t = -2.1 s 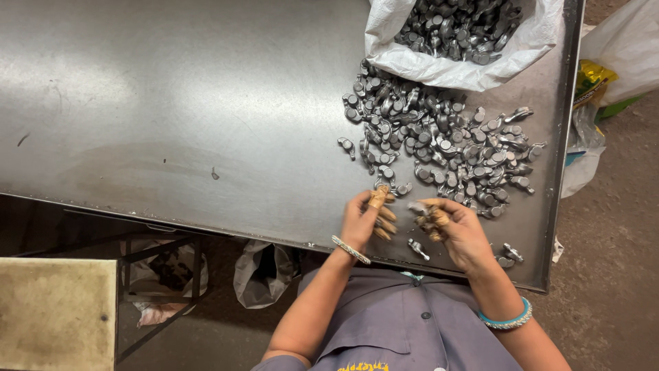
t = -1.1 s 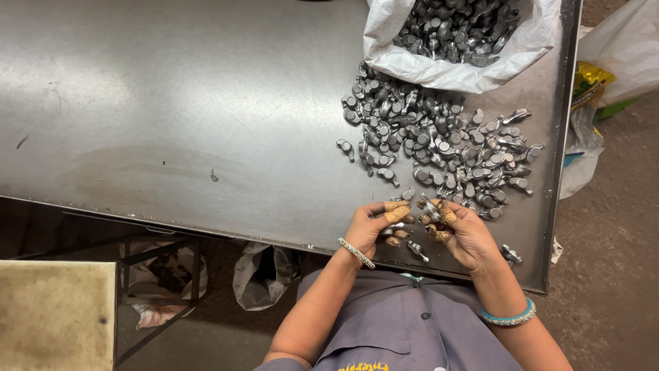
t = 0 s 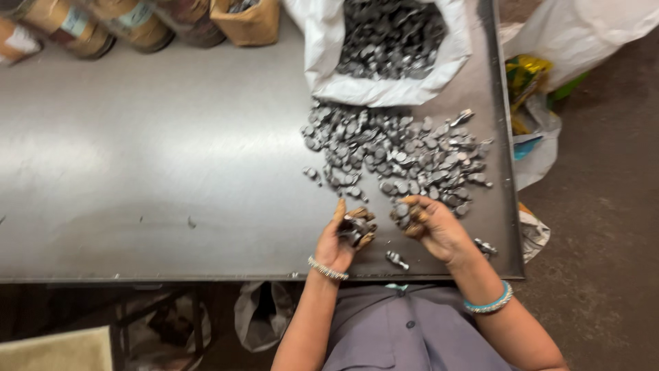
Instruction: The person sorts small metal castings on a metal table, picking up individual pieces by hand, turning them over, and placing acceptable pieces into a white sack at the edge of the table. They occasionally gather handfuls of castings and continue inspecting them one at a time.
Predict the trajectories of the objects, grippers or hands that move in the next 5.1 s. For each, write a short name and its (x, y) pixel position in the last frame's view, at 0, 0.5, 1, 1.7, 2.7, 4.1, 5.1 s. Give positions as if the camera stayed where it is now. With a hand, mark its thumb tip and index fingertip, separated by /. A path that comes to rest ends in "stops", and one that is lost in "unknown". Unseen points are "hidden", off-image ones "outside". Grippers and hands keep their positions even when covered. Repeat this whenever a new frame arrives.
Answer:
handful of metal castings: (355, 228) (378, 226) (385, 221) (377, 107) hidden hidden hidden
left hand: (338, 204)/(361, 210) (368, 208)/(380, 206) (375, 199)/(387, 199) (354, 74)/(377, 74) (411, 237)/(400, 208) (414, 250)/(398, 221) (414, 249)/(397, 222)
right hand: (414, 210)/(403, 205) (414, 205)/(402, 203) (401, 209)/(402, 195) (435, 203)/(434, 194) (523, 128)/(524, 118) (530, 84)/(538, 79) (505, 64)/(508, 62)

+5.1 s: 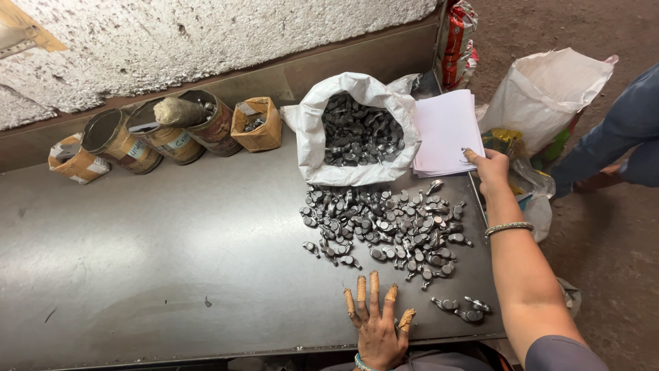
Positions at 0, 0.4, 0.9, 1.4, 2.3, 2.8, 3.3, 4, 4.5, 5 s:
stack of white paper sheets: (446, 132) (461, 135) (533, 120) (584, 114) (515, 18) (558, 44) outside hidden hidden hidden
pile of small metal castings: (383, 227) (383, 227) (383, 227) (383, 227) (383, 227) (383, 227) (383, 227) (388, 227) (369, 232) (368, 237)
left hand: (412, 313)/(393, 287) (409, 312)/(391, 288) (403, 312)/(385, 289) (400, 305)/(382, 279) unknown
right hand: (460, 142)/(465, 140) (477, 146)/(481, 143) (544, 150)/(545, 141) (598, 153)/(605, 141) (542, 39)/(542, 27) (580, 63)/(579, 54) (475, 131)/(466, 123) (447, 243)/(434, 174) (394, 259)/(381, 201) (352, 195)/(371, 172)

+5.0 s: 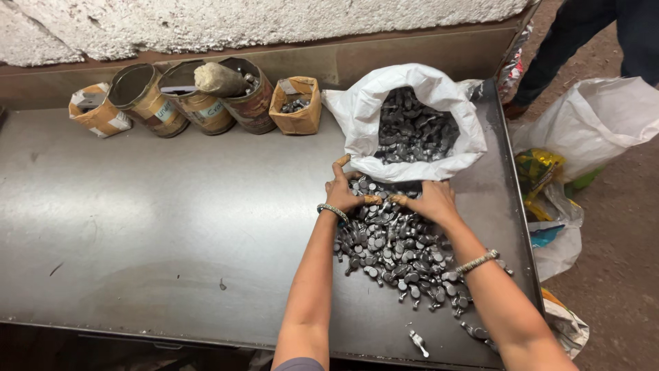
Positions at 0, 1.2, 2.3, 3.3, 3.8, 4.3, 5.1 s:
small metal casting: hidden hidden hidden (437, 292) (441, 314) (453, 290) hidden
left hand: (386, 196)/(349, 148) (332, 279)/(310, 265) (401, 315)/(372, 253) (426, 295)/(390, 237) (410, 299)/(393, 268) (410, 280)/(409, 270) (399, 285)/(410, 290)
right hand: (389, 198)/(411, 177) (458, 326)/(463, 276) (445, 286)/(438, 259) (426, 298)/(437, 277) (443, 322)/(442, 303) (460, 286)/(451, 282) (441, 260)/(443, 247)

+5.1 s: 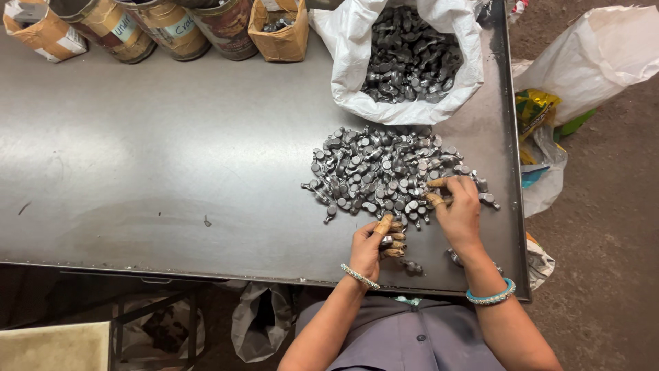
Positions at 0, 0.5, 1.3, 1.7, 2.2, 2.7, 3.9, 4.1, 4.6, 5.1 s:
handful of metal castings: (387, 241) (391, 233) (386, 247) (387, 258) (401, 266) (372, 248) (377, 243) (379, 243) (398, 247) (369, 237)
small metal casting: (438, 192) (419, 221) hidden hidden hidden hidden hidden hidden hidden hidden
small metal casting: hidden hidden (417, 203) (430, 206) (434, 232) hidden hidden hidden hidden hidden
small metal casting: hidden hidden hidden hidden hidden hidden (410, 222) (410, 222) (410, 222) (423, 221)
left hand: (387, 221)/(397, 226) (407, 236)/(404, 218) (383, 217)/(397, 232) (405, 257)/(403, 242) (409, 237)/(418, 246) (375, 222)/(390, 229) (374, 215)/(391, 227) (377, 216)/(392, 226) (386, 217)/(410, 232) (356, 208)/(383, 218)
right hand: (430, 195)/(433, 182) (437, 222)/(435, 212) (416, 215)/(418, 195) (424, 213)/(425, 196) (444, 229)/(429, 219) (415, 239)/(416, 218) (426, 234)/(424, 213) (438, 231)/(435, 215) (424, 228)/(420, 216) (433, 220)/(429, 212)

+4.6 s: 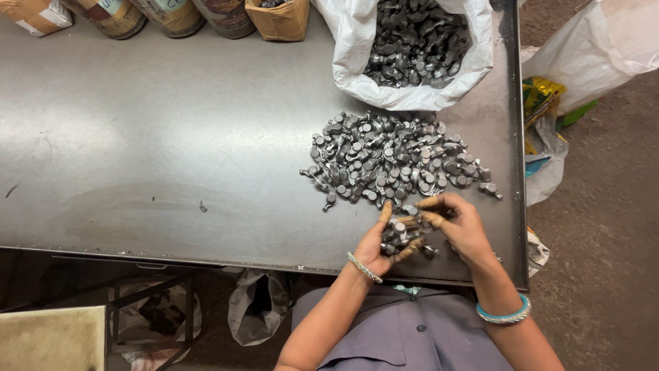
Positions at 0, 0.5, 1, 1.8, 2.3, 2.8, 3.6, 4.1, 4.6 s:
handful of metal castings: (397, 236) (369, 225) (402, 231) hidden hidden hidden hidden hidden hidden
handful of metal castings: hidden hidden hidden hidden hidden hidden (398, 227) (403, 229) (368, 217)
small metal casting: (410, 210) (423, 209) hidden hidden hidden hidden hidden hidden hidden
small metal casting: hidden hidden hidden (427, 205) (396, 212) hidden hidden hidden hidden
small metal casting: hidden hidden hidden hidden hidden (403, 201) (433, 215) (413, 222) hidden
left hand: (386, 205)/(410, 221) (356, 196)/(383, 206) (387, 197)/(413, 206) (419, 189)/(427, 175) (385, 212)/(389, 200) (382, 217)/(374, 200) (406, 215)/(413, 215) (398, 205)/(412, 211) (385, 213)/(383, 200)
right hand: (425, 217)/(420, 205) (433, 209)/(429, 201) (435, 209)/(434, 191) (439, 209)/(433, 201) (417, 215)/(415, 202) (412, 210)/(401, 187) (446, 215)/(438, 210) (425, 227)/(421, 213) (416, 227)/(408, 202)

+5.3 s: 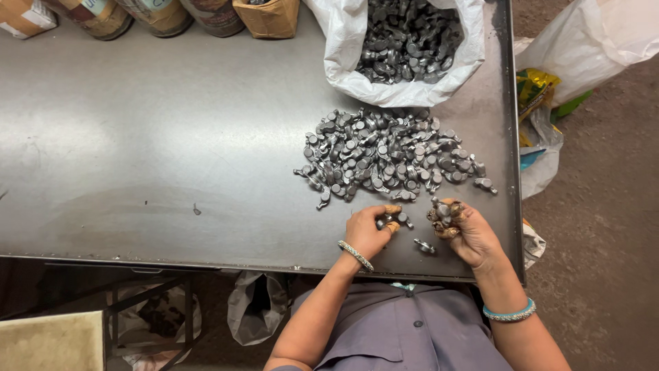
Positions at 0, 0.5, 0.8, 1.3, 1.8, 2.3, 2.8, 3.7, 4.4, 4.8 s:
handful of metal castings: (384, 222) (384, 233) (364, 227) (390, 231) (359, 222) (397, 89) hidden hidden hidden hidden
small metal casting: hidden (402, 195) (417, 203) hidden hidden hidden hidden hidden hidden hidden
small metal casting: hidden hidden hidden hidden (416, 211) (432, 97) hidden hidden hidden hidden
small metal casting: hidden hidden hidden hidden hidden hidden hidden (409, 225) (379, 218) (260, 245)
left hand: (395, 224)/(396, 208) (380, 199)/(397, 213) (360, 195)/(377, 208) (379, 199)/(398, 214) (350, 193)/(369, 203) (376, 84)/(391, 73) (377, 189)/(369, 170) (403, 229)/(405, 216) (371, 224)/(373, 212) (250, 248)/(252, 240)
right hand: (452, 207)/(444, 204) (412, 207)/(404, 189) (418, 212)/(419, 195) (414, 220)/(408, 205) (424, 213)/(417, 199) (432, 123)/(435, 100) (408, 179)/(400, 162) (424, 220)/(419, 218) (426, 213)/(422, 200) (430, 206)/(412, 188)

